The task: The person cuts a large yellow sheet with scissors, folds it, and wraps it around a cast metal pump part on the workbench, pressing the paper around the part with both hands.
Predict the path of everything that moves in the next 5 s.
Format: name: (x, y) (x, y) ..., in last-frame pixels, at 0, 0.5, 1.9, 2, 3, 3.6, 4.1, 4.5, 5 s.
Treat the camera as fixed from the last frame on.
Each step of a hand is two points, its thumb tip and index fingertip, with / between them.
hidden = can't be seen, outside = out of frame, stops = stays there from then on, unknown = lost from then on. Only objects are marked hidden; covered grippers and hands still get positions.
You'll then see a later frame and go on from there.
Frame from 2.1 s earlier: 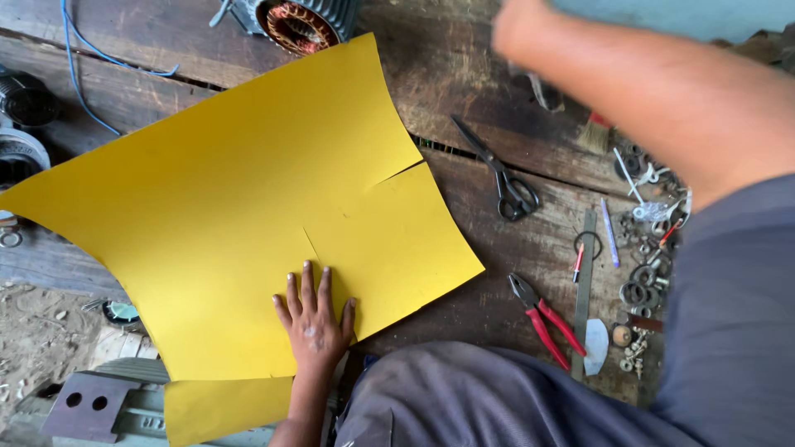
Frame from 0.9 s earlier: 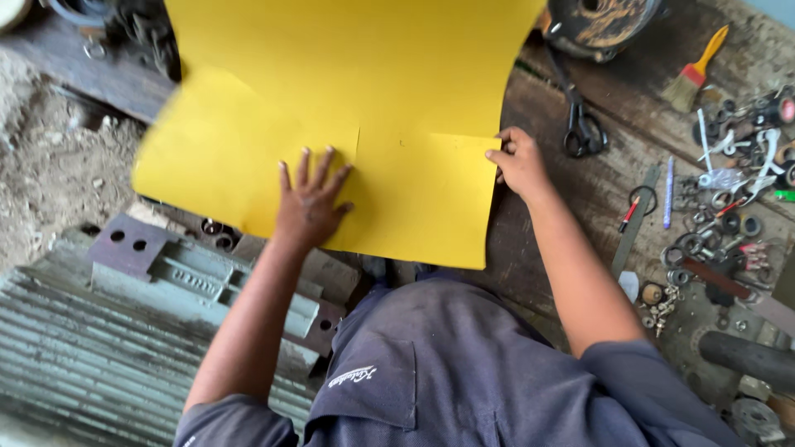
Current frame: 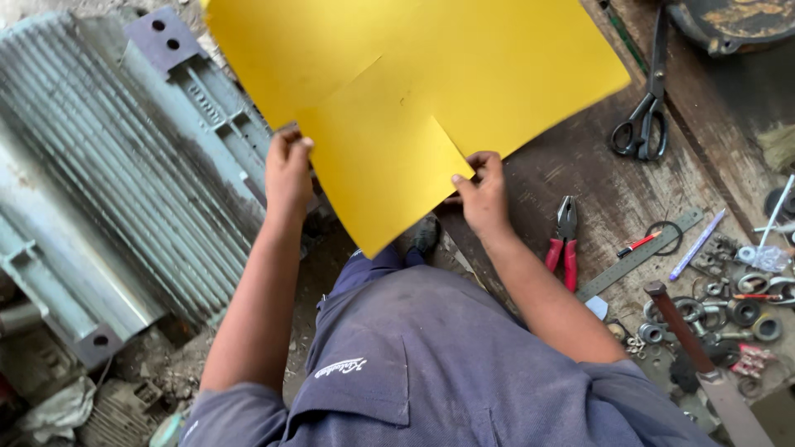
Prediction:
large yellow sheet: (410, 87) (412, 113) (400, 133) (399, 132) (398, 136) (401, 143) (415, 148) (405, 151) (412, 152)
black scissors: (651, 99) (651, 99) (497, 224) (472, 228) (440, 218) (436, 207) (435, 208) (435, 206) (437, 201)
left hand: (304, 133)/(304, 127) (265, 93)/(266, 82) (279, 188)/(268, 141) (280, 188)/(268, 141) (273, 190)/(259, 143) (281, 190)/(267, 135) (289, 199)/(275, 149) stops
right hand: (456, 174)/(470, 159) (600, 176)/(619, 166) (540, 279)/(506, 260) (512, 265)/(488, 259) (467, 235)/(450, 249) (438, 227)/(438, 238) (431, 232)/(439, 235) stops

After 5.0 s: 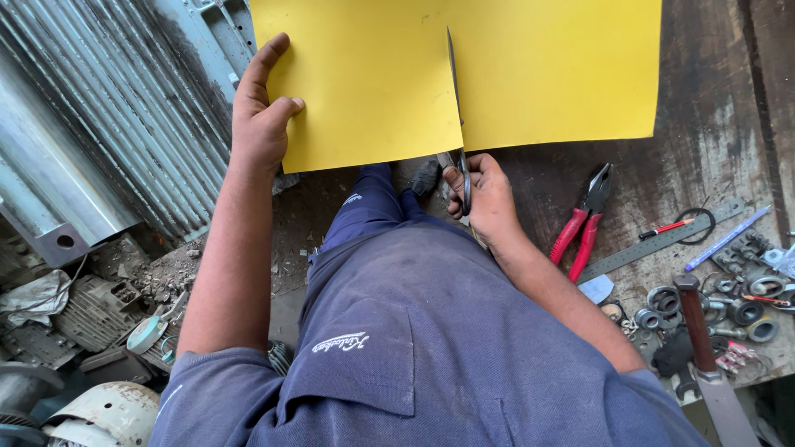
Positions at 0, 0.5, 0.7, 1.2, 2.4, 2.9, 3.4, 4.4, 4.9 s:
large yellow sheet: (441, 68) (443, 72) (444, 70) (444, 56) (438, 34) (433, 40) (453, 37) (534, 48) (534, 54)
black scissors: (461, 134) (460, 134) (461, 136) (466, 111) (465, 94) (459, 95) (473, 97) (488, 117) (503, 122)
left hand: (295, 105)/(281, 39) (295, 107)/(282, 43) (298, 108)/(285, 44) (299, 104)/(283, 39) (297, 96)/(283, 27) (290, 91)/(275, 23) (287, 89)/(272, 18) (489, 4)/outside unknown
right hand: (448, 167)/(457, 173) (446, 167)/(457, 173) (446, 169)/(457, 174) (456, 144)/(459, 150) (459, 133)/(462, 127) (450, 136)/(458, 130) (469, 120)/(467, 125) (473, 150)/(478, 152) (485, 151)/(487, 156)

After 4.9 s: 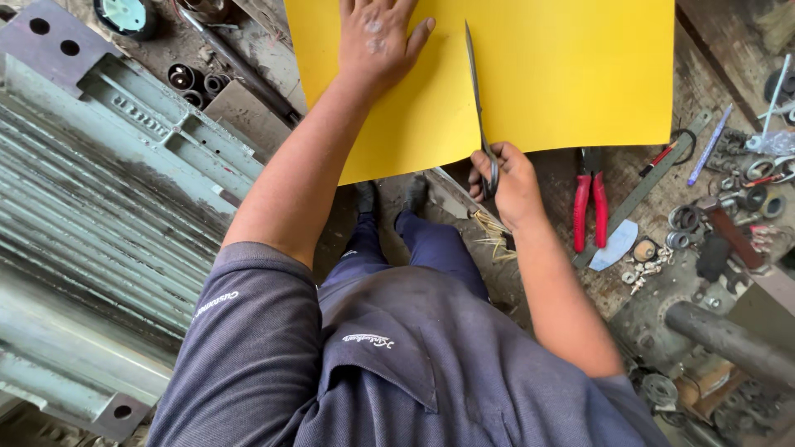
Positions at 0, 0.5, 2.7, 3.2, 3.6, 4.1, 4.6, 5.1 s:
large yellow sheet: (488, 59) (491, 64) (491, 67) (486, 57) (482, 50) (477, 40) outside outside
black scissors: (481, 124) (485, 112) (480, 85) (481, 83) (481, 85) (535, 98) (618, 147) (450, 143)
right hand: (477, 155)/(479, 158) (490, 149)/(484, 148) (480, 118)/(480, 122) (476, 110)/(478, 114) (484, 120)/(482, 123) (490, 157)/(520, 139) (605, 199)/(589, 201) (447, 185)/(445, 190)

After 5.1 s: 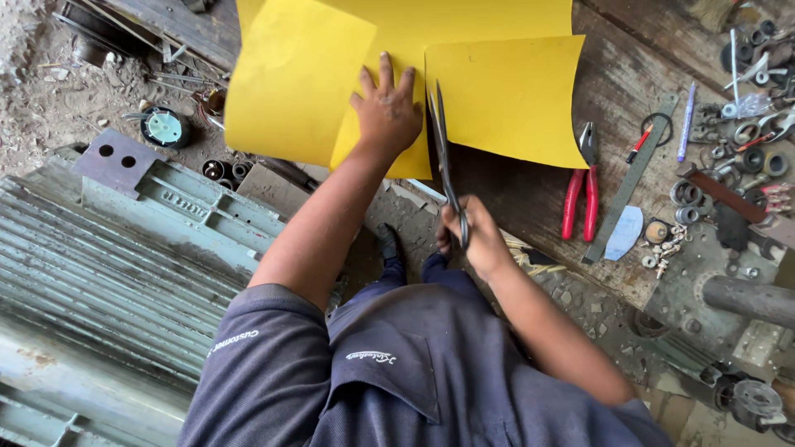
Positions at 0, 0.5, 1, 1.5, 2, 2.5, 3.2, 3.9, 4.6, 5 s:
large yellow sheet: (373, 56) (372, 81) (353, 94) (345, 104) (342, 107) (333, 89) (290, 185) (639, 329) outside outside
black scissors: (445, 171) (440, 138) (438, 141) (440, 132) (442, 134) (564, 228) (518, 108) (519, 130) (520, 154) (520, 154)
left hand: (416, 105)/(408, 66) (408, 176)/(411, 125) (388, 170)/(401, 124) (397, 170)/(404, 127) (397, 172)/(404, 127) (379, 156)/(396, 114) (212, 190)/(230, 167) outside outside (603, 436)/(620, 398)
right hand: (449, 208)/(450, 214) (441, 158)/(450, 177) (426, 156)/(438, 162) (429, 152)/(438, 155) (432, 165)/(443, 167) (557, 283)/(565, 268) (516, 143)/(529, 132) (560, 348)/(545, 259) outside outside

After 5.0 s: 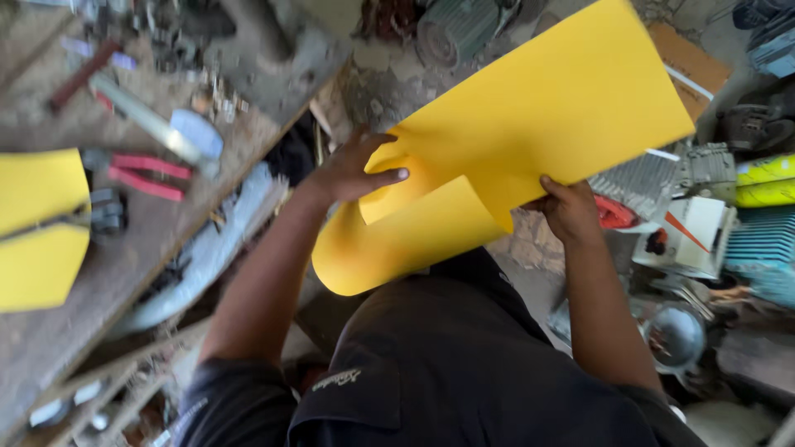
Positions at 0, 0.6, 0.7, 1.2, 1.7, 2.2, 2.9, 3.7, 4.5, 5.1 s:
large yellow sheet: (509, 137) (546, 2) outside outside outside outside outside outside outside outside
left hand: (403, 174)/(392, 139) (492, 18)/outside outside outside outside outside outside outside outside outside
right hand: (545, 174)/(539, 157) (578, 47)/(565, 44) (559, 30)/(542, 29) outside outside outside outside outside outside outside

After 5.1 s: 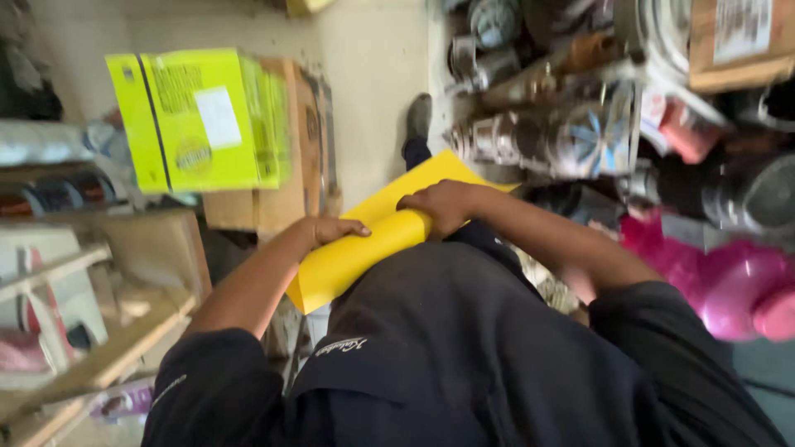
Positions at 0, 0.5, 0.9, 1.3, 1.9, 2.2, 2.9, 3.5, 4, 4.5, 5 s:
large yellow sheet: (385, 236) (392, 29) outside outside outside outside outside outside outside outside outside
left hand: (384, 232)/(389, 247) (368, 64)/(363, 59) outside outside outside outside outside outside outside outside outside
right hand: (426, 255)/(390, 212) (422, 36)/(414, 9) outside outside outside outside outside outside outside outside outside

